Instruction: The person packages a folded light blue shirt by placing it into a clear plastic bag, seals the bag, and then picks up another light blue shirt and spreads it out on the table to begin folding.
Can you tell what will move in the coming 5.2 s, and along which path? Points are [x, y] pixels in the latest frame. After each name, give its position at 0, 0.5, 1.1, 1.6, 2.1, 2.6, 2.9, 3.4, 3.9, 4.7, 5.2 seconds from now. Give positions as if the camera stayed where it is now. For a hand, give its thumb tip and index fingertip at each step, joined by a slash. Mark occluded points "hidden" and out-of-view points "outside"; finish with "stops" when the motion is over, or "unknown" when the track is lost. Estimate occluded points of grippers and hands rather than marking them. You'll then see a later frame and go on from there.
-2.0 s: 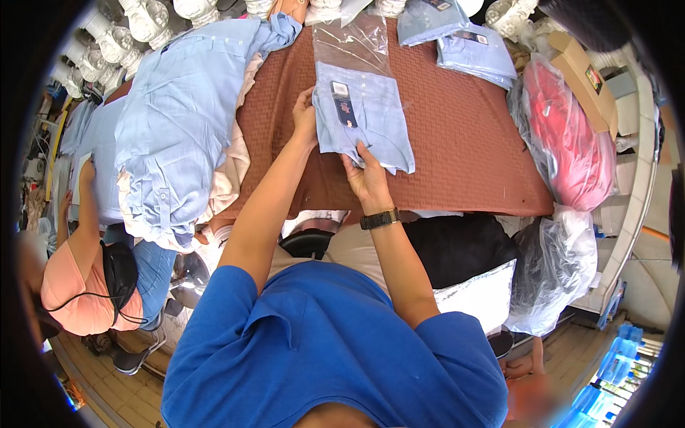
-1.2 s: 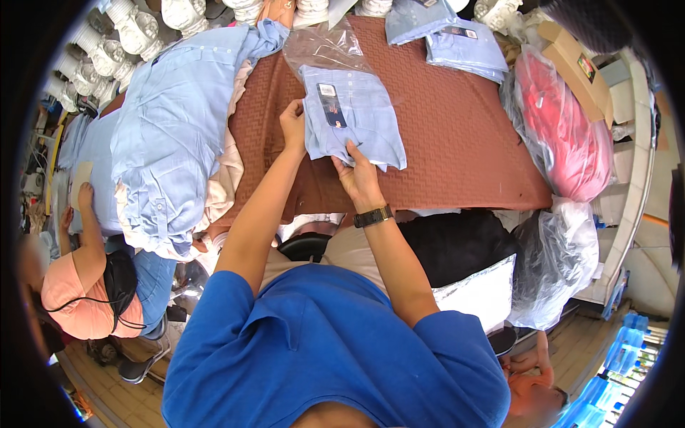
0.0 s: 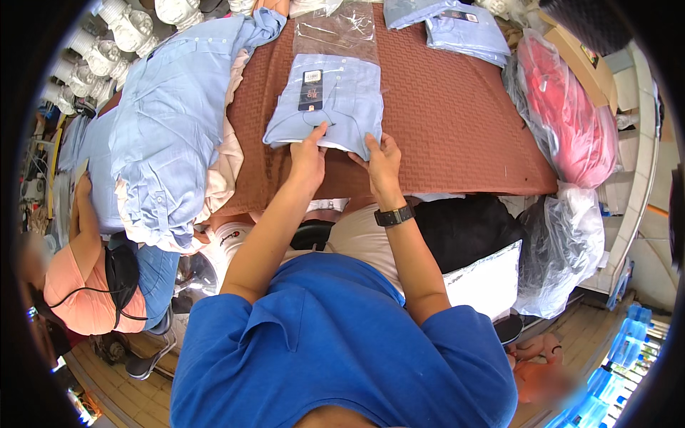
folded light blue shirt: [330, 102] [331, 98] [330, 93] [331, 93] [331, 92] [331, 89] [334, 84] [331, 85] [329, 86] [333, 85] [339, 83]
clear plastic bag: [336, 49] [345, 49] [348, 46] [350, 48] [351, 47] [352, 46] [352, 44] [352, 48] [348, 46] [348, 43] [351, 41]
left hand: [329, 121]/[322, 117] [344, 121]/[339, 115] [339, 121]/[337, 112] [342, 114]/[345, 112] [350, 119]/[349, 114] [350, 115]/[349, 109] [353, 108]/[350, 105] [320, 107]/[307, 107] [294, 94]/[274, 97] [302, 83]/[292, 75] [301, 89]/[298, 83]
right hand: [371, 132]/[368, 133] [365, 133]/[364, 137] [389, 108]/[396, 100] [378, 98]/[375, 96] [387, 95]/[388, 90] [384, 95]/[382, 91] [383, 97]/[382, 91] [326, 98]/[323, 80] [316, 81]/[317, 78] [315, 79]/[312, 77] [316, 84]/[308, 80]

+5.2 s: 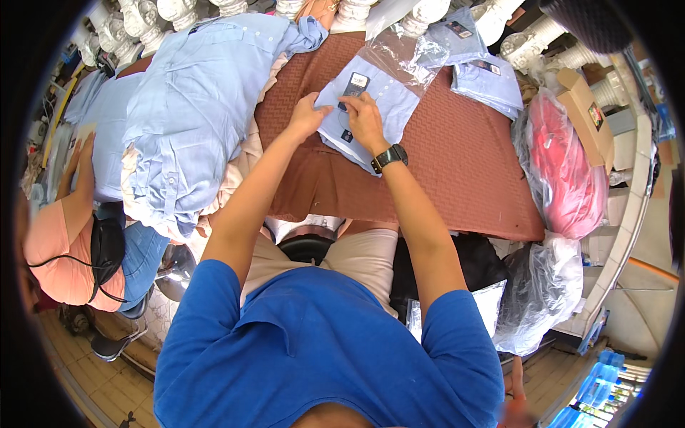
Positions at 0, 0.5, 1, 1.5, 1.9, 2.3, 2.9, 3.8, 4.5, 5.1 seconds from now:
clear plastic bag: [389, 72] [387, 77] [382, 73] [382, 78] [382, 82] [384, 81] [387, 80] [390, 86] [391, 78] [381, 100]
left hand: [331, 106]/[329, 99] [333, 114]/[328, 103] [327, 121]/[317, 107] [354, 142]/[340, 138] [372, 141]/[367, 145] [369, 136]/[368, 129] [365, 137]/[354, 121] [344, 133]/[333, 129] [347, 110]/[346, 105] [359, 129]/[358, 113]
right hand: [348, 105]/[341, 99] [346, 109]/[343, 102] [334, 120]/[331, 112] [405, 130]/[406, 129] [386, 143]/[387, 143] [380, 150]/[408, 137] [390, 136]/[388, 134] [359, 135]/[360, 117] [361, 118]/[360, 117] [348, 138]/[343, 127]

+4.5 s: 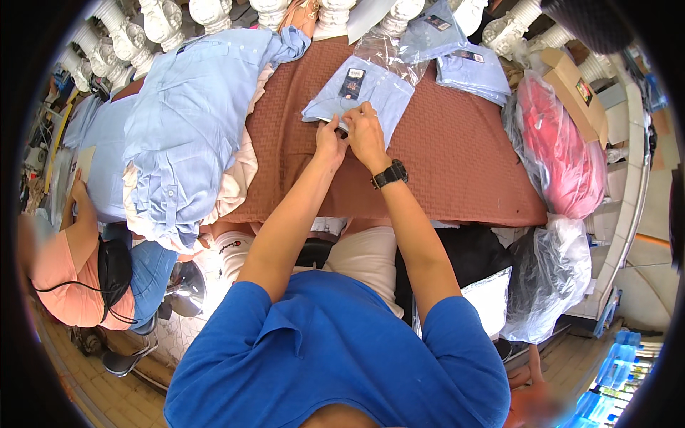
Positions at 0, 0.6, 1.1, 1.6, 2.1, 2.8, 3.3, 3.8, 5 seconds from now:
folded light blue shirt: [361, 101] [361, 107] [358, 109] [336, 53] [328, 138] [325, 135] [326, 143] stops
clear plastic bag: [374, 77] [365, 99] [349, 117] [336, 53] [326, 152] [321, 152] [325, 161] stops
left hand: [335, 113]/[333, 109] [348, 130]/[346, 115] [349, 129]/[353, 124] [381, 82]/[396, 54] [327, 196]/[327, 167] [326, 172]/[316, 139] [308, 214]/[317, 190] [305, 200]/[315, 182] [341, 182]/[356, 168]
right hand: [348, 119]/[347, 118] [337, 139]/[331, 128] [313, 150]/[307, 142] [396, 84]/[404, 77] [344, 233]/[346, 226] [333, 187]/[332, 171] [338, 202]/[332, 175] [367, 195]/[373, 178] [361, 193]/[366, 177]

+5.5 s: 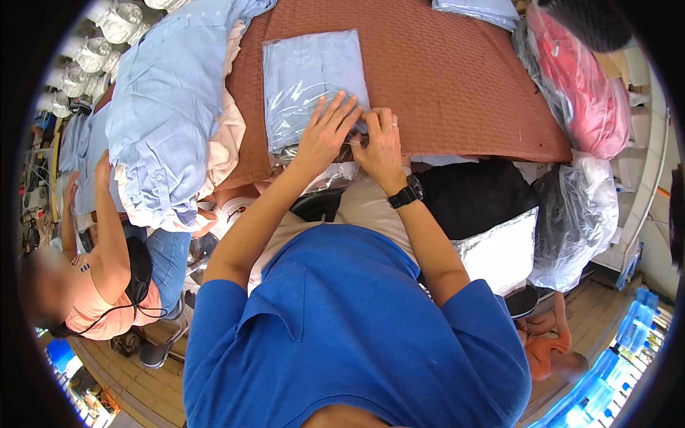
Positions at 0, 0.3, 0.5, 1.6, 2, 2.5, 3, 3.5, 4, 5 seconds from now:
folded light blue shirt: [316, 87] [315, 88] [315, 87] [317, 82] [316, 81] [316, 75] [320, 71] [328, 66] [327, 71] [319, 67]
clear plastic bag: [318, 105] [317, 106] [317, 107] [319, 100] [317, 100] [316, 96] [321, 94] [326, 89] [332, 94] [327, 89]
left hand: [346, 128]/[359, 107] [346, 133]/[357, 110] [321, 143]/[335, 113] [330, 131]/[340, 121] [317, 132]/[330, 118] [309, 131]/[318, 118] [280, 132]/[285, 123] [283, 119]/[278, 115] [297, 128]/[291, 125] [291, 136]/[289, 129]
right hand: [364, 134]/[365, 117] [366, 138]/[368, 123] [368, 141]/[368, 124] [368, 131]/[361, 122] [353, 133]/[345, 124] [356, 129]/[349, 123] [372, 123]/[368, 117] [372, 123]/[369, 117] [314, 155]/[310, 137] [307, 153]/[304, 128]

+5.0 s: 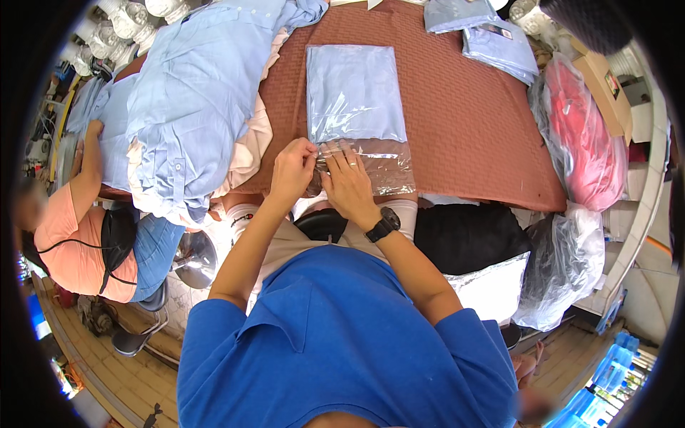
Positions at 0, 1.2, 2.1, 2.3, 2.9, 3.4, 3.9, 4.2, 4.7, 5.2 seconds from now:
left hand: [315, 153]/[314, 147] [348, 160]/[345, 159] [349, 175]/[347, 169] [296, 101]/[297, 102] [302, 76]/[308, 69] [310, 108]/[297, 104] [317, 96]/[309, 100] [319, 95]/[310, 97] [309, 160]/[324, 134] [308, 165]/[309, 152]
right hand: [327, 173]/[329, 149] [322, 107]/[321, 91] [304, 88]/[305, 71] [305, 89]/[307, 71] [319, 125]/[320, 99] [322, 175]/[322, 146] [315, 165]/[316, 135] [316, 167]/[316, 136] [373, 190]/[366, 171] [409, 176]/[405, 160]

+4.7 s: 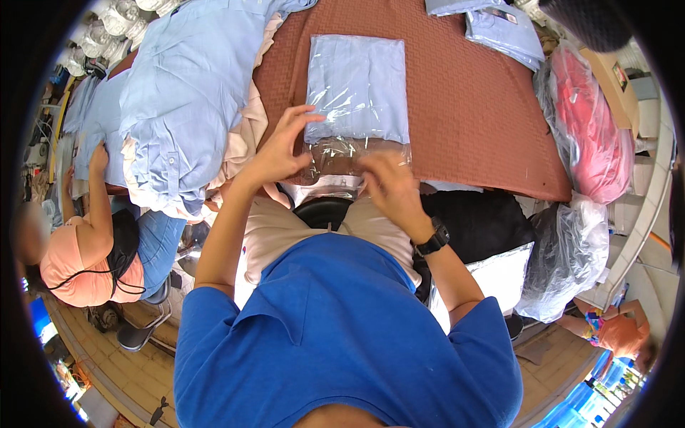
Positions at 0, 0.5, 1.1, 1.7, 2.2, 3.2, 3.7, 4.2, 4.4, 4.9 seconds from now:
clear plastic bag: [356, 110] [356, 110] [355, 109] [355, 105] [353, 109] [355, 92] stops
left hand: [305, 147]/[321, 119] [305, 152]/[305, 139] [294, 159]/[301, 132] [309, 149]/[312, 142] [304, 149]/[308, 144] [305, 112]/[304, 120] [307, 107]/[304, 117] [310, 106]/[303, 119] [304, 108]/[293, 113] [356, 91]/[355, 68]
right hand: [372, 177]/[365, 157] [409, 161]/[406, 145] [425, 159]/[422, 136] [408, 159]/[402, 149] [409, 160]/[402, 151] [406, 112]/[406, 123] [404, 109]/[407, 122] [401, 109]/[409, 120] [403, 112]/[416, 117] [372, 87]/[375, 66]

